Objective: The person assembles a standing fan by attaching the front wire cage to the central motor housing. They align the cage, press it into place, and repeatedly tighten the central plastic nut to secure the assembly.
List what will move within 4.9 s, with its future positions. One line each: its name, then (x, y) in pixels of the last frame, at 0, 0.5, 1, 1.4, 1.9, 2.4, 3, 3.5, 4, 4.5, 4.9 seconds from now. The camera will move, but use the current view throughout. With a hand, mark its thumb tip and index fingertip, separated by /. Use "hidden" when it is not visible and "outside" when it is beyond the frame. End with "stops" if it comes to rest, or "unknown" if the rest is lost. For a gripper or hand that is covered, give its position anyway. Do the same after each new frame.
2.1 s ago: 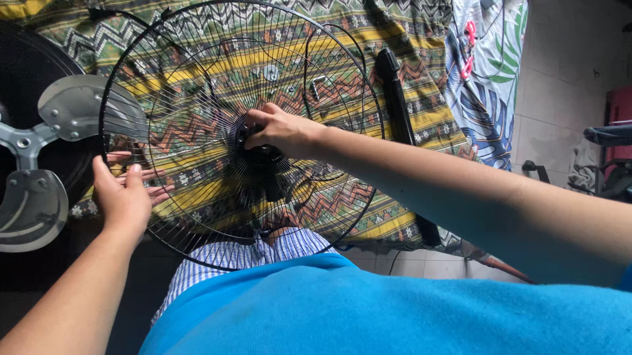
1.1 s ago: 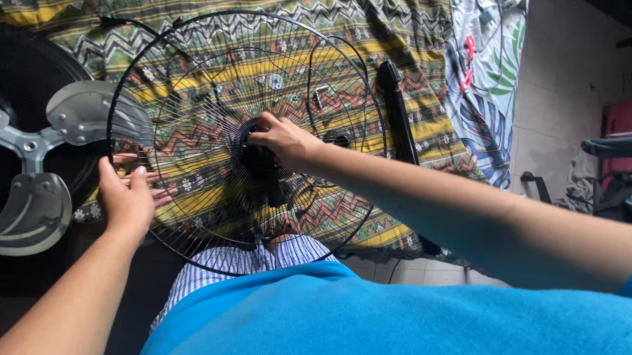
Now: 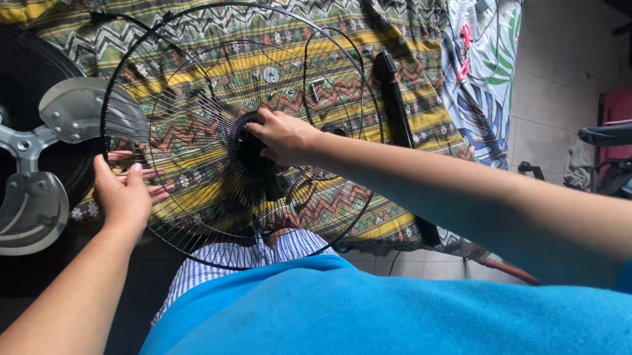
right hand: (265, 155)/(249, 124) (276, 160)/(246, 135) (264, 162)/(257, 134) (281, 143)/(247, 148) (284, 160)/(239, 138) (270, 157)/(245, 130) (263, 159)/(254, 127) (260, 156)/(263, 122) (267, 158)/(260, 126) (264, 155)/(273, 127) (282, 137)/(246, 131)

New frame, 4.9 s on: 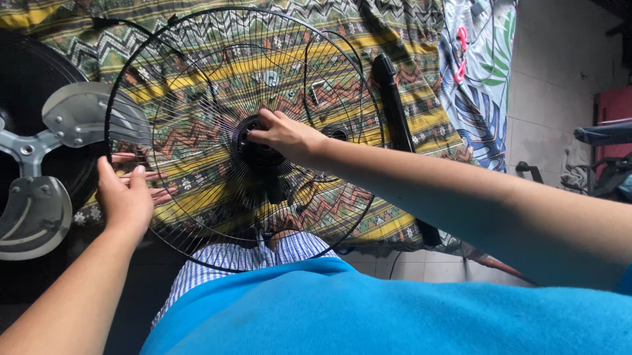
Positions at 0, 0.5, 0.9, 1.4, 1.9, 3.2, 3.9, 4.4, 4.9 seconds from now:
right hand: (281, 141)/(245, 135) (276, 168)/(253, 126) (263, 165)/(260, 125) (279, 149)/(250, 151) (263, 166)/(257, 122) (281, 144)/(240, 132) (272, 156)/(244, 135) (259, 159)/(255, 127) (267, 162)/(248, 133)

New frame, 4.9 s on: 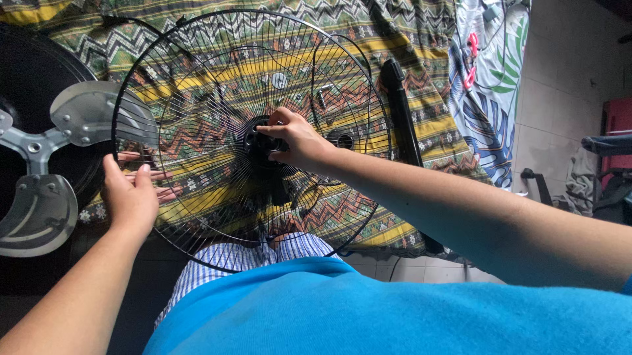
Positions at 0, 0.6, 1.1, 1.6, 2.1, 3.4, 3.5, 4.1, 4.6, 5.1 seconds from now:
right hand: (273, 160)/(255, 130) (280, 156)/(271, 120) (276, 157)/(261, 126) (278, 160)/(261, 130) (280, 157)/(253, 134) (278, 158)/(255, 135) (278, 159)/(253, 135) (280, 156)/(250, 139) (281, 151)/(253, 137) (267, 157)/(265, 123)

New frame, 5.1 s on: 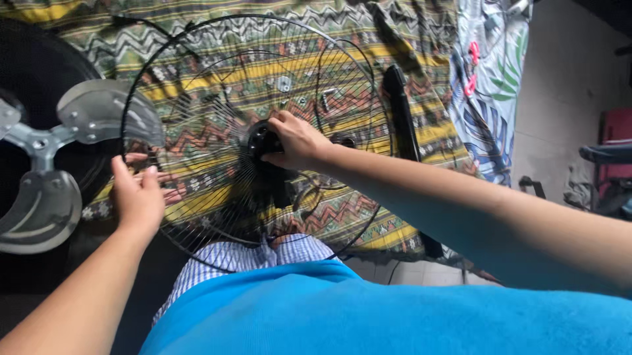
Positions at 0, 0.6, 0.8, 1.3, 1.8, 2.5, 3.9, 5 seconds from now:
right hand: (266, 161)/(265, 127) (275, 167)/(257, 135) (282, 168)/(256, 145) (283, 152)/(257, 158) (264, 172)/(253, 120) (267, 169)/(261, 133) (273, 166)/(255, 133) (265, 164)/(266, 125)

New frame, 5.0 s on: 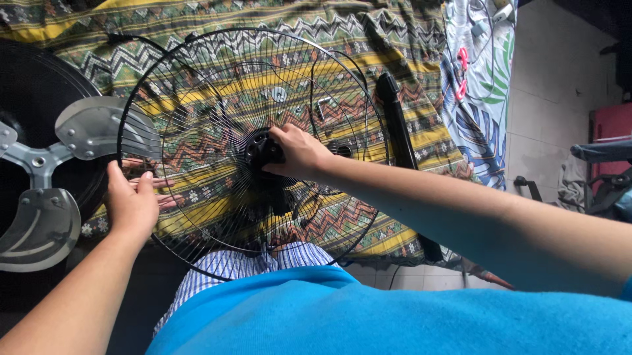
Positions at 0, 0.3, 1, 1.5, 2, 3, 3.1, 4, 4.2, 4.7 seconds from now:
right hand: (268, 172)/(269, 133) (281, 171)/(258, 139) (266, 173)/(260, 136) (258, 166)/(263, 137) (283, 164)/(254, 160) (283, 172)/(257, 155) (286, 169)/(256, 161) (288, 172)/(250, 150) (261, 174)/(275, 130) (269, 167)/(268, 130)

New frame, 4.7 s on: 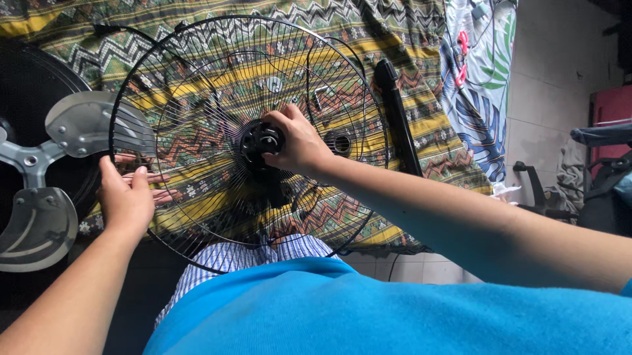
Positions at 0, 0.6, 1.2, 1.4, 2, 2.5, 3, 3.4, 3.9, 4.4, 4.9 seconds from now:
left hand: (146, 169)/(132, 157) (146, 167)/(132, 155) (146, 165)/(133, 154) (146, 167)/(132, 155) (150, 163)/(139, 151) stops
right hand: (267, 159)/(264, 121) (268, 166)/(263, 128) (273, 164)/(260, 129) (283, 162)/(254, 133) (276, 166)/(251, 137) (280, 160)/(252, 138) (274, 162)/(258, 134) (268, 158)/(268, 126) (261, 157)/(272, 126) (274, 157)/(257, 129) (265, 161)/(272, 125)

